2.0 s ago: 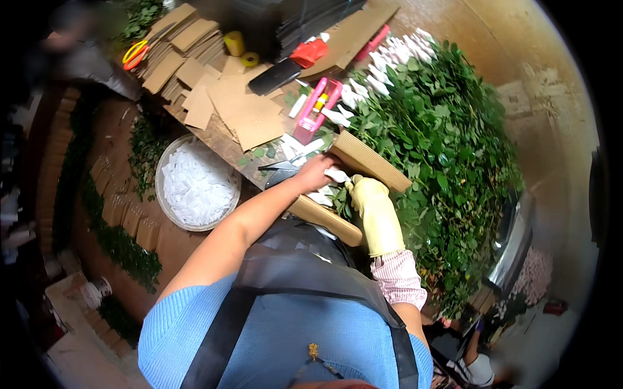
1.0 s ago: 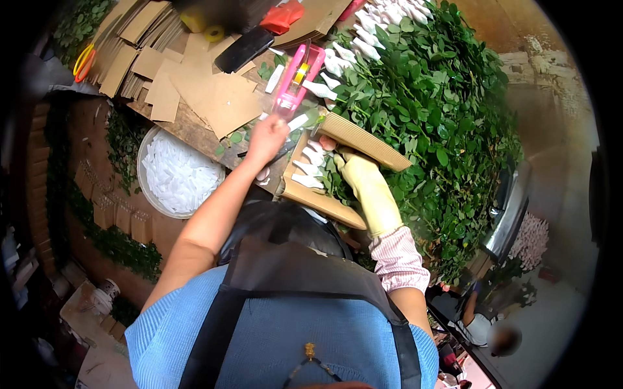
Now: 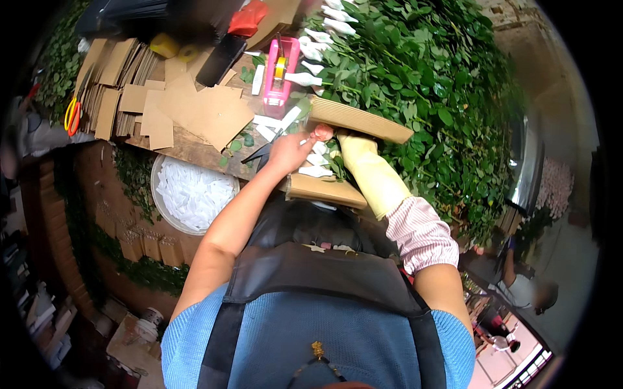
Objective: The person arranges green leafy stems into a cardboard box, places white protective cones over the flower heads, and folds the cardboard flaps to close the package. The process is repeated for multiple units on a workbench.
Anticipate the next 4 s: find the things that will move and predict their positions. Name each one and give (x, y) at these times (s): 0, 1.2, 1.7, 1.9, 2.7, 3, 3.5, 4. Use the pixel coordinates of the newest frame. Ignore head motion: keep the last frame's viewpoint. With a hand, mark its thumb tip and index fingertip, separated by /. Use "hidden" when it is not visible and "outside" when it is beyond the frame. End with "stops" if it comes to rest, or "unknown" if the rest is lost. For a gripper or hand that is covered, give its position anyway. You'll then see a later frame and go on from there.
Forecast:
bunch of white mesh bud sleeves: (313, 149) (280, 184) (291, 184) (270, 173) hidden hidden hidden hidden
pink rose bunch: (321, 136) (319, 144) stops
left hand: (315, 144)/(304, 140) (309, 170)/(297, 160) (302, 160)/(300, 166) (265, 149)/(265, 154) (313, 173)/(307, 135) (312, 174)/(308, 133) (315, 164)/(308, 138) (318, 155)/(315, 143)
right hand: (338, 136)/(343, 121) (333, 176)/(336, 170) (331, 175)/(337, 174) (331, 172)/(339, 172) (333, 172)/(336, 168) (326, 164)/(333, 164) (330, 156)/(334, 150) (338, 149)/(341, 140)

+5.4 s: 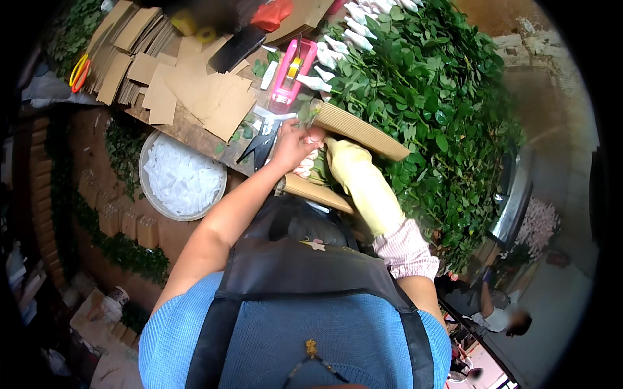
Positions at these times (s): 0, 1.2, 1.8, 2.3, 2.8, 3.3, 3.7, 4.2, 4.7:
long corrugated cardboard sheet: (304, 17) outside (432, 81) (363, 101) (369, 107) (363, 107) (366, 116) stops
small flat cardboard piece: hidden hidden hidden hidden (227, 107) (227, 107) (227, 107) (275, 132) (320, 158)
left hand: (318, 147)/(306, 139) (322, 20)/(308, 6) (348, 199)/(367, 178) (294, 160)/(281, 168) (321, 169)/(340, 154) (323, 172)/(327, 154) (331, 173)/(340, 154) (329, 174)/(341, 152) (307, 165)/(317, 148)
right hand: (333, 150)/(332, 147) (356, 200)/(359, 177) (374, 157)/(367, 159) (374, 186)/(375, 188) (330, 180)/(321, 175) (335, 141)/(339, 114) (260, 128)/(244, 101) (292, 154)/(277, 132) (330, 153)/(330, 164)

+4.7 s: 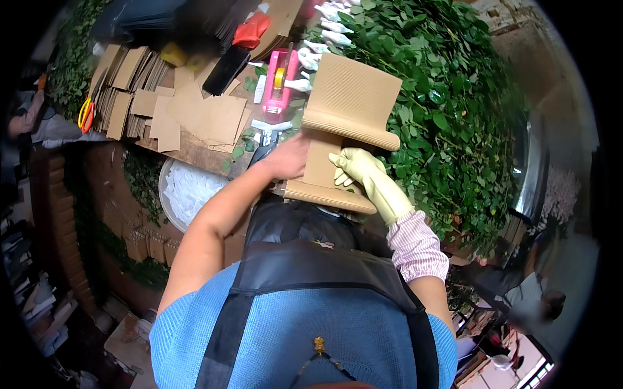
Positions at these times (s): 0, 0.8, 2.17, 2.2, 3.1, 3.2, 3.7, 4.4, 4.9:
curled corrugated cardboard wrapper: (329, 196) (314, 195) (329, 199) stops
small flat cardboard piece: (322, 161) (359, 170) stops
long leafy rose stem with white sleeve: hidden hidden hidden hidden (415, 49) (453, 71) (451, 85) hidden hidden
left hand: (313, 170)/(320, 152) (311, 165)/(312, 160) (303, 174)/(308, 166) stops
right hand: (332, 155)/(334, 166) (337, 211)/(334, 184) (417, 138)/(424, 130) (410, 142)/(416, 134) (440, 85)/(436, 73) (452, 76)/(448, 53) (486, 117)/(478, 99) (425, 146)/(424, 136) (420, 103)/(420, 83)

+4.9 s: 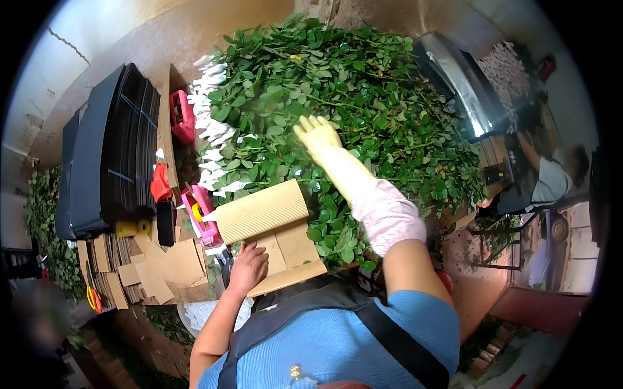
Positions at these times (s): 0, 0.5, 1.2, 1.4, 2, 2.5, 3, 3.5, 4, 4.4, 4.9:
pair of leafy roses with white sleeves: hidden (288, 155) (318, 247) (317, 252) stops
leafy rose with white sleeve: hidden hidden hidden hidden (361, 228) (318, 246) stops
leafy rose with white sleeve: hidden hidden hidden hidden hidden hidden hidden hidden hidden (299, 83) (315, 88)
left hand: (265, 264)/(266, 256) (268, 266)/(266, 253) (272, 272)/(264, 241) (268, 272)/(264, 250) (271, 270)/(265, 261) (272, 274)/(256, 238) (268, 268)/(267, 258) stops
right hand: (311, 142)/(299, 126) (365, 154)/(344, 143) (365, 232)/(362, 234) (366, 247)/(353, 242) (403, 218)/(393, 216) (344, 231)/(342, 230) (313, 161)/(309, 147) (305, 116)/(299, 107) (312, 169)/(297, 158) (304, 86)/(310, 73) (386, 108)/(365, 86)

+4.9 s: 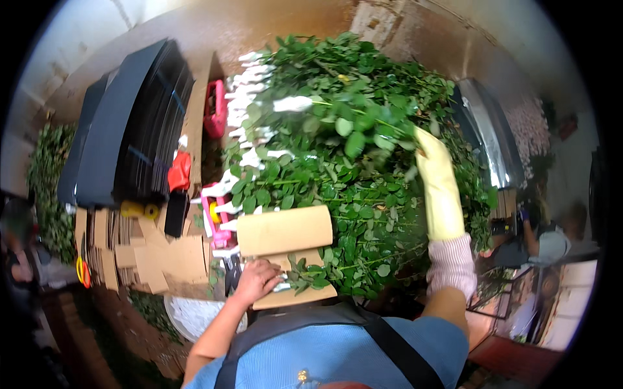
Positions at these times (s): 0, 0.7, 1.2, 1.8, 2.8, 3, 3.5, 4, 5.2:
leafy rose with white sleeve: (365, 117) (337, 255) (339, 268) (339, 268) hidden hidden hidden hidden hidden
leafy rose with white sleeve: hidden hidden (352, 228) (422, 225) (339, 252) hidden hidden hidden hidden
leafy rose with white sleeve: hidden hidden hidden hidden hidden (345, 132) (380, 113) (346, 166) hidden
left hand: (281, 280)/(278, 273) (283, 270)/(272, 249) (280, 269)/(270, 244) (280, 270)/(276, 254) (277, 272)/(281, 255) (277, 273)/(276, 259) (278, 273)/(277, 260) (275, 272)/(269, 262) (272, 275)/(268, 260)
right hand: (426, 152)/(412, 126) (389, 246)/(377, 240) (369, 235)/(368, 227) (444, 235)/(442, 225) (348, 150)/(353, 135) (349, 137)/(354, 127) (439, 118)/(424, 107) (380, 135)/(374, 114) (344, 142)/(331, 122)

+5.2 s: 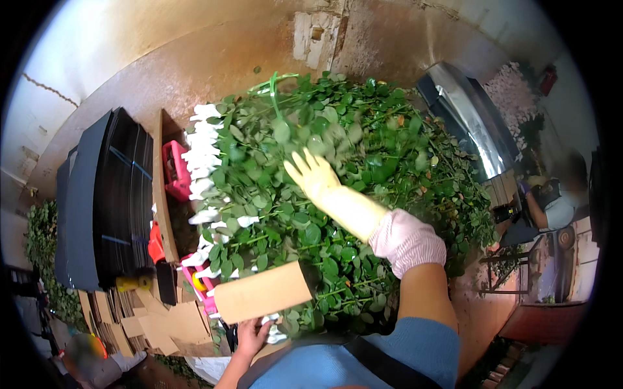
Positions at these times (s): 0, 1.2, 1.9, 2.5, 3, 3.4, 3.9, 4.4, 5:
leafy rose with white sleeve: hidden hidden hidden (308, 219) (273, 197) hidden hidden hidden hidden
leafy rose with white sleeve: hidden hidden hidden hidden hidden hidden (280, 198) (317, 263) hidden
left hand: (271, 326)/(264, 313) (269, 314)/(261, 305) (270, 312)/(263, 300) (267, 313)/(260, 302) (265, 312)/(258, 299) (266, 312)/(258, 301) (263, 312)/(255, 300) (267, 309)/(255, 299) (267, 307)/(255, 296)
right hand: (312, 179)/(292, 160) (339, 208)/(334, 186) (349, 187)/(335, 172) (343, 226)/(336, 210) (320, 211)/(302, 191) (333, 245)/(312, 232) (316, 194)/(310, 184) (379, 239)/(372, 222) (402, 257)/(381, 249)

